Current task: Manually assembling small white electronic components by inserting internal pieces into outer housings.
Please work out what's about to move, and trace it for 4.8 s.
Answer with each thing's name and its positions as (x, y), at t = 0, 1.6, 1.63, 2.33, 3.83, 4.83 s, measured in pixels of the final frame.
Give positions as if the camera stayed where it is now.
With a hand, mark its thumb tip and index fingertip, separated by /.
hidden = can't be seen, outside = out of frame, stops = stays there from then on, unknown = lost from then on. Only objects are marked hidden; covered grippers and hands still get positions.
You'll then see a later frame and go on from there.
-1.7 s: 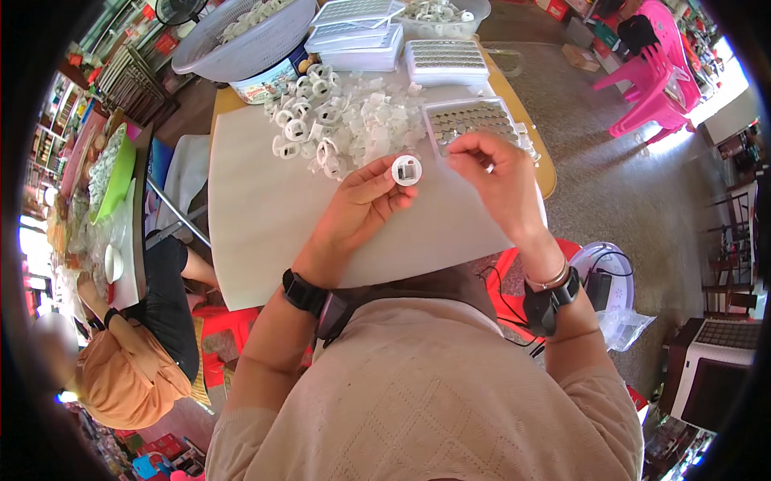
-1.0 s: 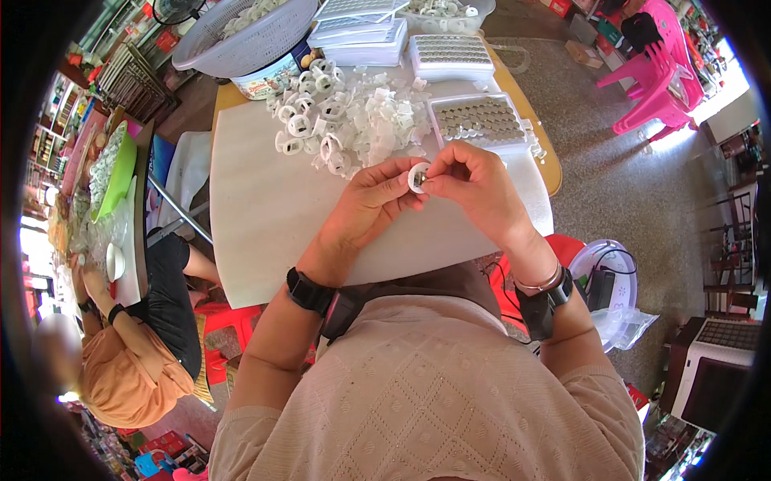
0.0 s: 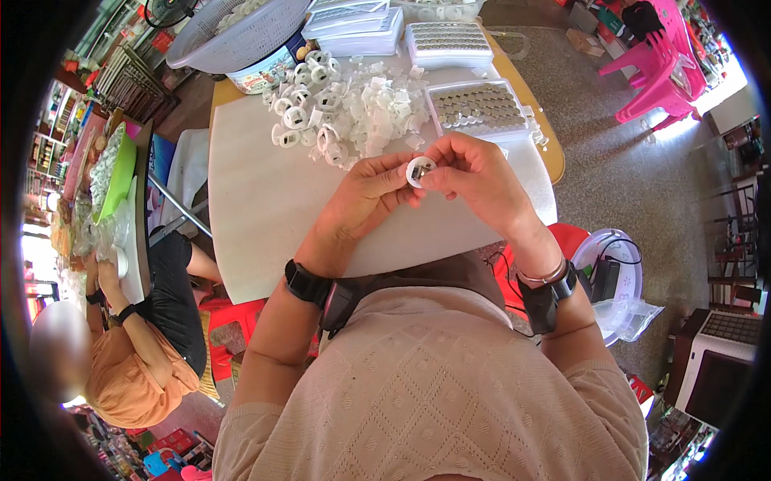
white round plastic housing: (420, 172) (412, 154) (411, 154) (416, 159) (423, 175) (421, 165)
left hand: (404, 167)/(425, 157) (394, 154)/(415, 143) (394, 155)/(415, 143) (402, 158)/(419, 146) (413, 170)/(430, 163) (407, 162)/(425, 155)
right hand: (429, 175)/(431, 171) (437, 155)/(438, 152) (437, 155)/(438, 153) (436, 162)/(440, 161) (440, 172)/(441, 167) (437, 164)/(433, 153)

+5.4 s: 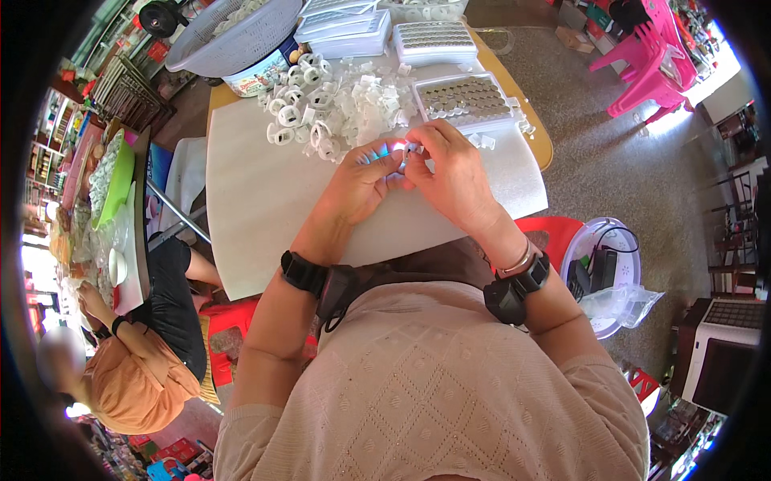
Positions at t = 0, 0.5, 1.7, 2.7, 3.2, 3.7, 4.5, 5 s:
white round plastic housing: (399, 153) (402, 156) (327, 147) (341, 147) (347, 152) (351, 155) (357, 163) (357, 165)
small translucent plastic cover: hidden hidden hidden (394, 182) (407, 184) (408, 188) (391, 173) (353, 166)
left hand: (398, 150)/(414, 144) (398, 150)/(414, 141) (310, 154)/(327, 140) (323, 155)/(339, 138) (330, 159)/(345, 139) (333, 163)/(347, 143) (341, 168)/(354, 152) (341, 169)/(354, 156)
right hand: (416, 158)/(415, 143) (415, 172)/(420, 155) (401, 139)/(394, 126) (425, 183)/(420, 173) (416, 190)/(422, 182) (431, 188)/(419, 179) (410, 176)/(406, 171) (374, 171)/(369, 164)

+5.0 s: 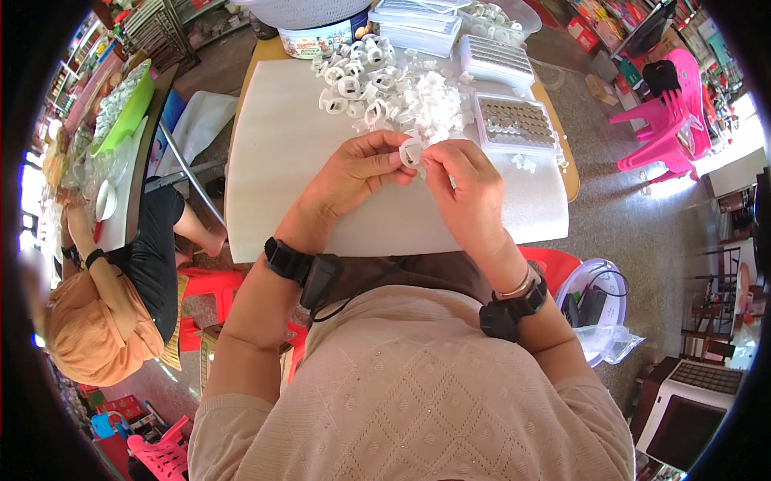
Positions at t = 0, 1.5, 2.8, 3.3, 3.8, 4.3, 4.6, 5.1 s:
white round plastic housing: hidden hidden hidden hidden (402, 136) (448, 148) (443, 147) (440, 145)
left hand: (395, 152)/(409, 143) (403, 164)/(406, 151) (405, 163)/(415, 157) (330, 86)/(326, 81) (385, 133)/(394, 123) (443, 150)/(454, 137) (434, 144)/(445, 133) (431, 143)/(442, 137)
right hand: (431, 163)/(431, 154) (423, 163)/(426, 153) (440, 139)/(438, 135) (440, 157)/(435, 152) (441, 156)/(439, 144) (462, 148)/(458, 148) (526, 136)/(527, 132) (530, 141)/(528, 141)

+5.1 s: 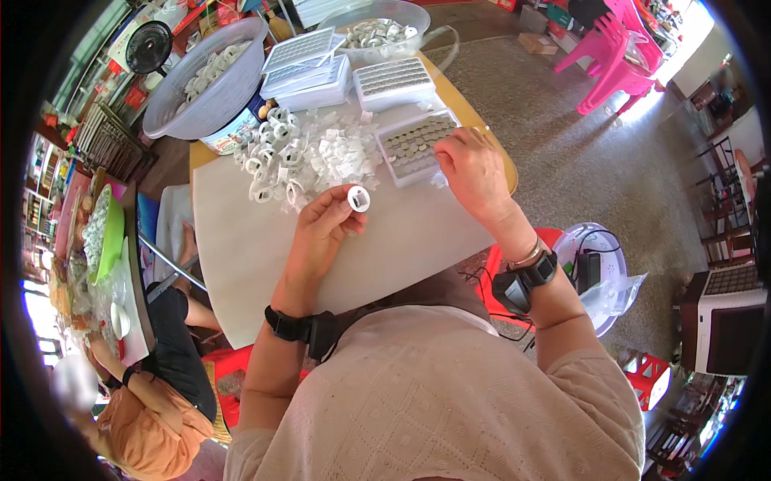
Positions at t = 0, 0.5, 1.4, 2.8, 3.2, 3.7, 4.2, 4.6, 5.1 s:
white round plastic housing: (358, 198) (362, 201) (371, 213) (370, 209) (368, 206) (373, 213) (376, 222) (375, 226) (371, 214)
left hand: (347, 202)/(358, 189) (348, 206)/(363, 191) (356, 213)/(373, 201) (357, 212)/(371, 197) (355, 208)/(372, 194) (365, 213)/(378, 196) (369, 217)/(382, 203) (371, 222)/(382, 205) (362, 211)/(377, 199)
right hand: (446, 154)/(445, 154) (382, 197)/(384, 194) (378, 211)/(382, 206) (434, 163)/(431, 160) (383, 201)/(382, 197) (382, 214)/(379, 200) (385, 221)/(380, 211) (383, 220)/(379, 214) (381, 209)/(376, 201)

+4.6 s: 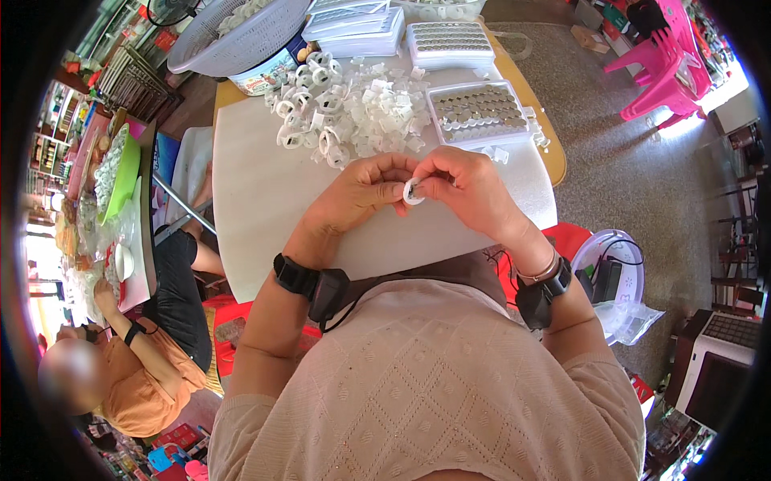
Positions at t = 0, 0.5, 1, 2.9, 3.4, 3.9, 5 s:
white round plastic housing: (413, 191) (410, 177) (407, 171) (332, 157) (354, 179) (356, 182) (363, 194)
small translucent plastic cover: hidden hidden hidden (387, 188) (400, 197) (392, 193) (360, 196)
left hand: (410, 186)/(423, 169) (402, 173)/(418, 162) (398, 168)/(412, 159) (324, 167)/(337, 148) (340, 187)/(356, 169) (342, 190)/(356, 171) (358, 202)/(371, 182)
right hand: (423, 186)/(420, 178) (423, 173)/(417, 164) (418, 176)/(415, 159) (413, 173)/(412, 165) (408, 191)/(408, 187) (413, 192)/(404, 182) (380, 196)/(376, 185)

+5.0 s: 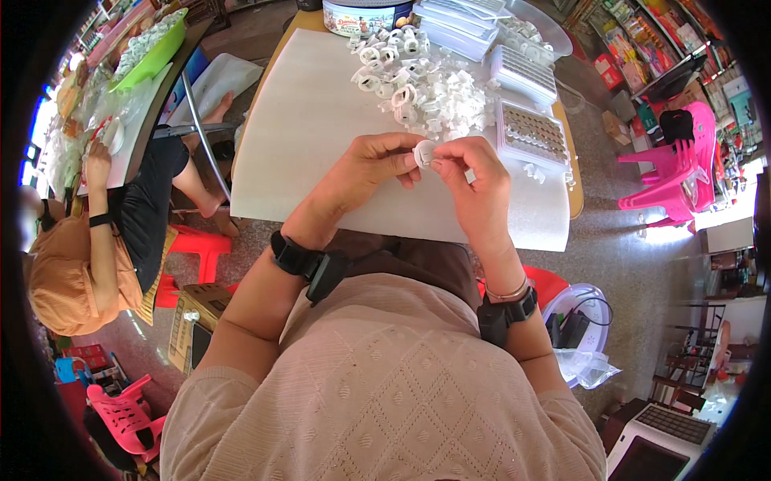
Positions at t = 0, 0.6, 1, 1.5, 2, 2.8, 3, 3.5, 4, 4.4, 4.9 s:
white round plastic housing: (424, 154) (429, 150) (436, 154) (441, 151) (508, 61) hidden hidden hidden hidden hidden hidden
white round plastic housing: hidden hidden hidden hidden hidden hidden hidden (407, 104) (443, 152) (451, 150) (455, 136)
small translucent plastic cover: (426, 152) (431, 148) (437, 153) (443, 149) hidden hidden hidden hidden hidden hidden hidden
left hand: (418, 158)/(432, 148) (421, 158)/(429, 144) (429, 162)/(434, 152) (434, 159)/(435, 150) (506, 55)/(502, 57) (398, 81)/(397, 77) (394, 91)/(394, 88) (395, 104)/(395, 97) (436, 151)/(428, 155) (436, 147)/(441, 140) (444, 140)/(457, 132)
right hand: (440, 162)/(443, 149) (436, 161)/(442, 147) (443, 162)/(445, 152) (447, 162)/(453, 154) (465, 161)/(459, 156) (467, 163)/(461, 158) (468, 160)/(463, 157) (465, 162)/(460, 158) (459, 157)/(459, 153) (456, 157)/(460, 152) (467, 151)/(468, 141)

